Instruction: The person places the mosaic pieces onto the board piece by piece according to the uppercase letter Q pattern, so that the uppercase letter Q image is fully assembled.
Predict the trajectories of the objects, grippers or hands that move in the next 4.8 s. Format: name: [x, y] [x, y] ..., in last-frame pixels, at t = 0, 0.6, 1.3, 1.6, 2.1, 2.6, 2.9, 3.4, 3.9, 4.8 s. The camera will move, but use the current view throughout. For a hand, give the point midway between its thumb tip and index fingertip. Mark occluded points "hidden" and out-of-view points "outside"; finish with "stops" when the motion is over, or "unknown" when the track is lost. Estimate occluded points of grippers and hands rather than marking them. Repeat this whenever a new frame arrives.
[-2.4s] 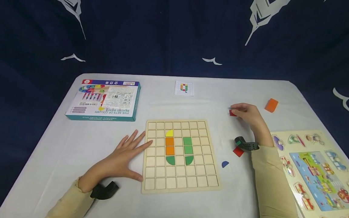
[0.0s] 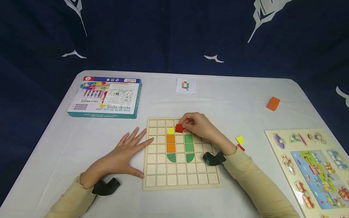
yellow trapezoid tile: [240, 140] [240, 140] [240, 140] [239, 139] [240, 137] [234, 131] [215, 119] [190, 124] [187, 130] [187, 130]
right hand: [186, 126] [184, 127] [246, 128] [244, 138] [244, 138] [239, 129] [220, 117] [195, 122] [191, 127] [239, 131]

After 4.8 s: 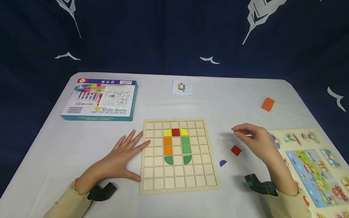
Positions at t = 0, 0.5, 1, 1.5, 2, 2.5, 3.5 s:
red square tile: [236, 150] [236, 149] [232, 145] [223, 141] [182, 161] [179, 160] [178, 160]
right hand: [235, 132] [239, 148] [237, 147] [225, 144] [187, 161] [183, 159] [188, 157]

